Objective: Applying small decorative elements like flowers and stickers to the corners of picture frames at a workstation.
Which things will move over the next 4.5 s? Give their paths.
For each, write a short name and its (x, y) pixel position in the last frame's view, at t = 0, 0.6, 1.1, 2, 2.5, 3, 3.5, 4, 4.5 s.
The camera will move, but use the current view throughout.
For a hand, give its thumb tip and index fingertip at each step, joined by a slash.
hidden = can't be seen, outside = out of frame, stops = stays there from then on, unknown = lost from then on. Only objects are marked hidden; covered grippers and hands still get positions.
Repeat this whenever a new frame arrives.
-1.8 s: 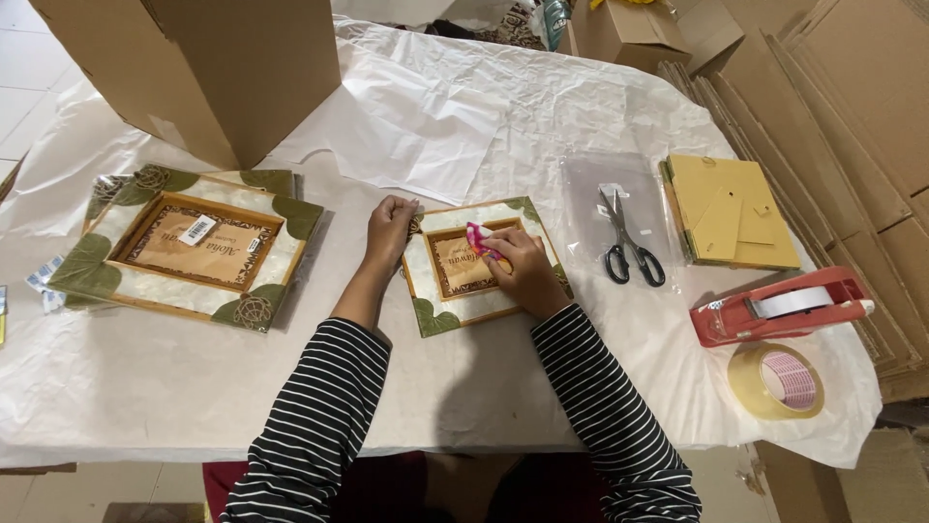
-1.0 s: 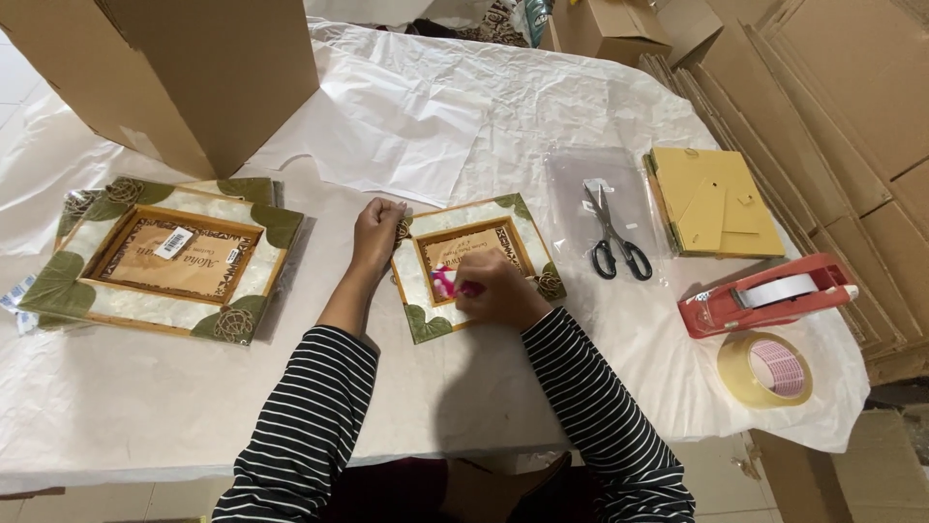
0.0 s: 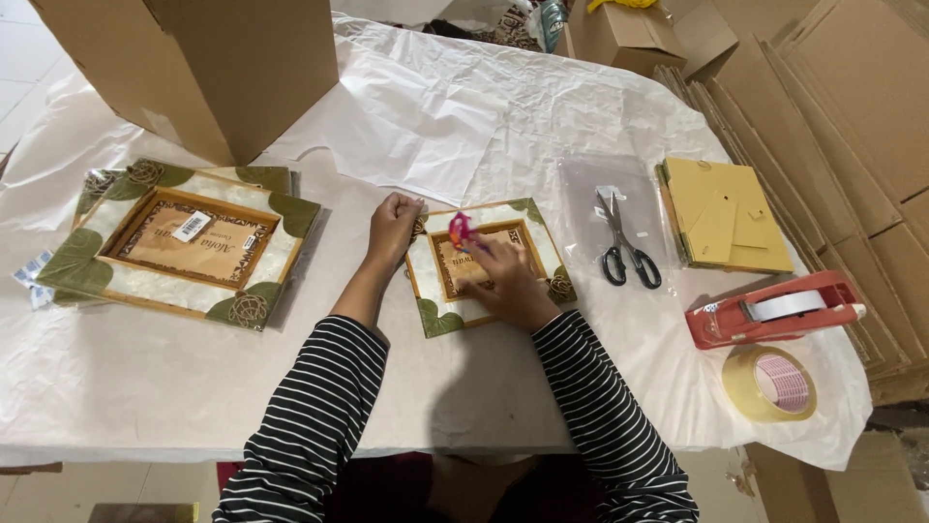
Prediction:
pink and white patterned cloth: (462, 231) (453, 266) (502, 237) (464, 268) (447, 243) (509, 235) (489, 245) (442, 279) (433, 295)
right hand: (455, 285)/(460, 244) (453, 288)/(460, 282) (515, 251)/(504, 241) (463, 284)/(462, 276) (451, 288)/(443, 255) (527, 252)/(517, 248) (491, 268)/(497, 255) (458, 290)/(448, 285) (456, 299)/(440, 297)

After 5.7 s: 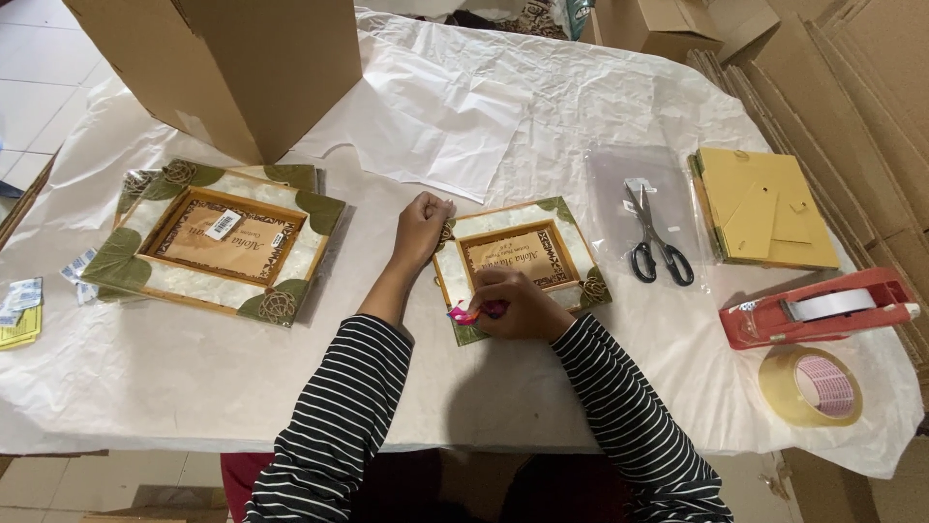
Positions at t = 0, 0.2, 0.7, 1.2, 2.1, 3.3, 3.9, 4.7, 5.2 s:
pink and white patterned cloth: (466, 312) (478, 316) (505, 302) (563, 259) (580, 260) (556, 282) (477, 309) (502, 326) (513, 284)
right hand: (478, 317)/(476, 315) (486, 325)/(483, 319) (514, 315)/(508, 306) (560, 269)/(564, 259) (578, 271)/(580, 264) (562, 290)/(564, 285) (494, 322)/(489, 319) (517, 329)/(514, 332) (525, 285)/(524, 288)

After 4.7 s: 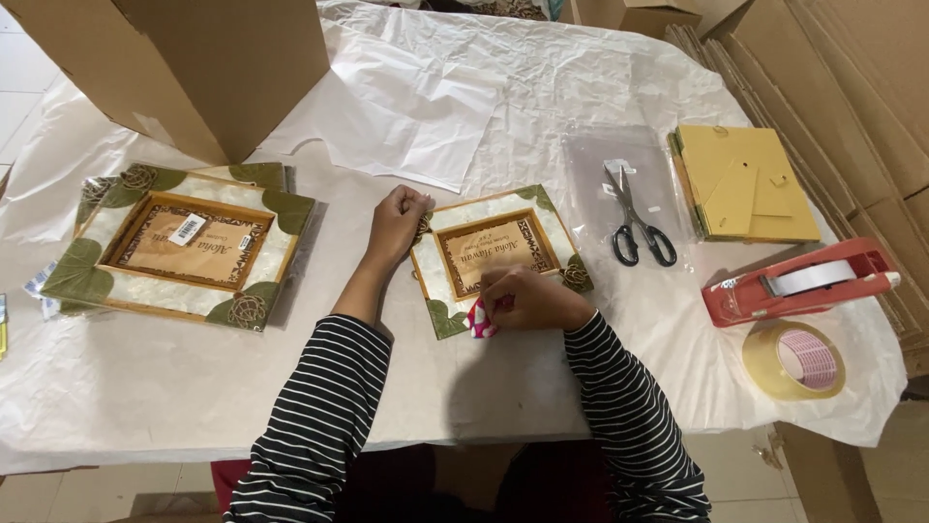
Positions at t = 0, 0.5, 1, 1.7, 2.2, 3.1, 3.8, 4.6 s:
pink and white patterned cloth: (480, 318) (491, 275) (502, 240) (495, 234) (505, 216) (446, 240) (457, 233) (511, 217)
right hand: (495, 320)/(492, 323) (503, 275)/(502, 277) (512, 249)/(511, 241) (489, 260)/(492, 251) (482, 258)/(504, 230) (441, 304)/(448, 253) (452, 278)/(457, 245) (488, 247)/(512, 230)

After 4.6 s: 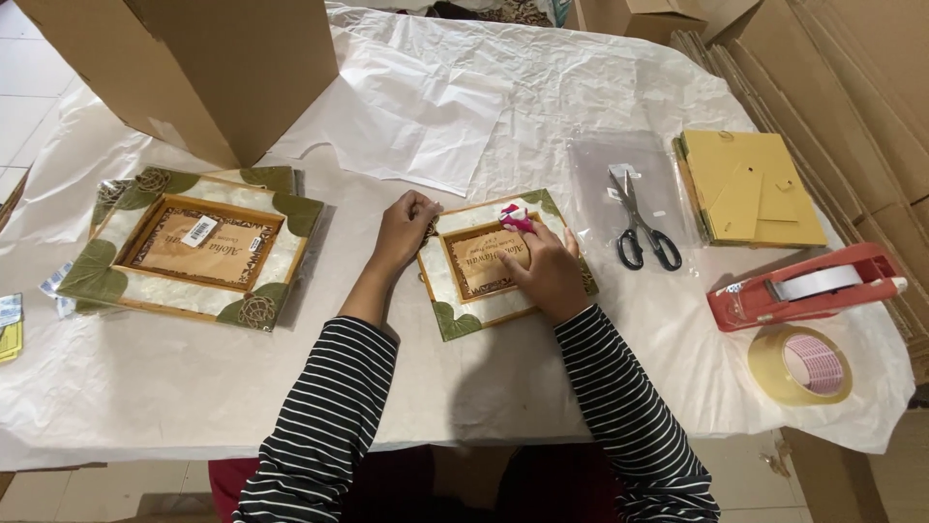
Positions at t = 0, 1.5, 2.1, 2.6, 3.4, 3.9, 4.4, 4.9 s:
pink and white patterned cloth: (515, 219) (495, 235) (485, 240) stops
right hand: (493, 250)/(516, 233) (488, 261)/(498, 251) (482, 265)/(488, 255) stops

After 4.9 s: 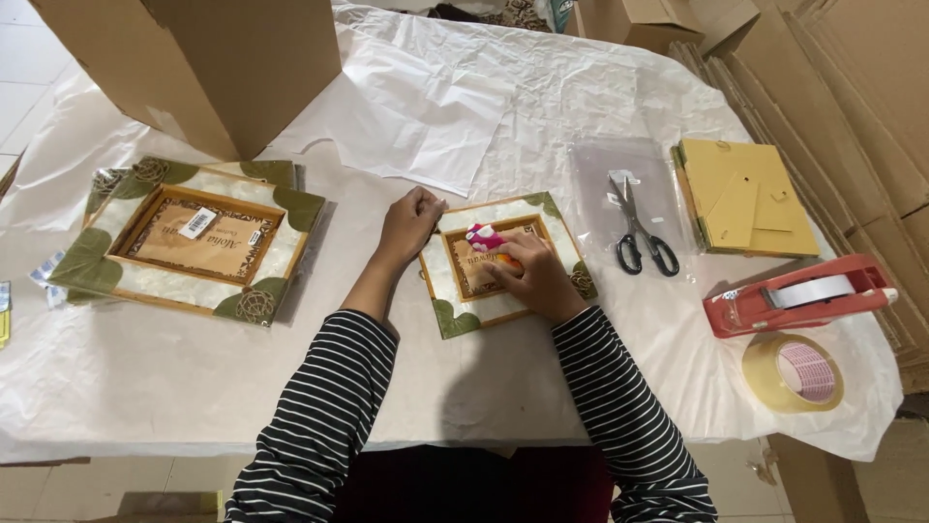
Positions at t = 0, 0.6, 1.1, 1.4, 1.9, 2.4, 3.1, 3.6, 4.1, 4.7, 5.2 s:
pink and white patterned cloth: (485, 238) (486, 241) (488, 237) (487, 236) (489, 238) (490, 237) (490, 237) (490, 239) (491, 239) (491, 240) (468, 283)
right hand: (481, 264)/(489, 257) (484, 267)/(488, 257) (489, 266)/(493, 254) (488, 265)/(492, 254) (490, 267)/(493, 254) (491, 266)/(494, 255) (491, 266)/(495, 255) (491, 268)/(495, 255) (492, 268)/(495, 255) (492, 267)/(494, 254) (472, 292)/(479, 293)

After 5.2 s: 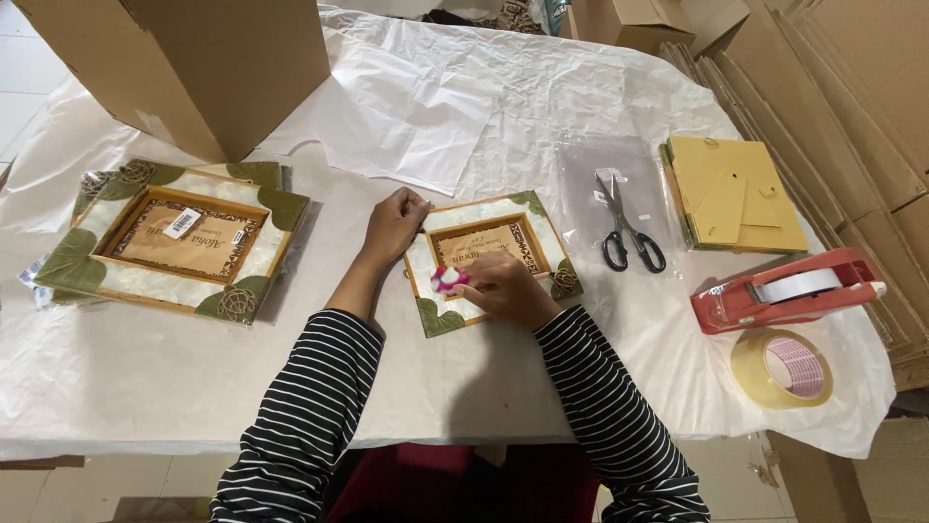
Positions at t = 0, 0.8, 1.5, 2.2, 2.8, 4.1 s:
pink and white patterned cloth: (450, 280) (484, 256) (517, 246) (478, 280) (475, 247) (428, 303)
right hand: (454, 289)/(462, 291) (476, 259)/(479, 248) (512, 255)/(514, 243) (466, 284)/(472, 283) (481, 257)/(468, 243) (435, 313)/(425, 310)

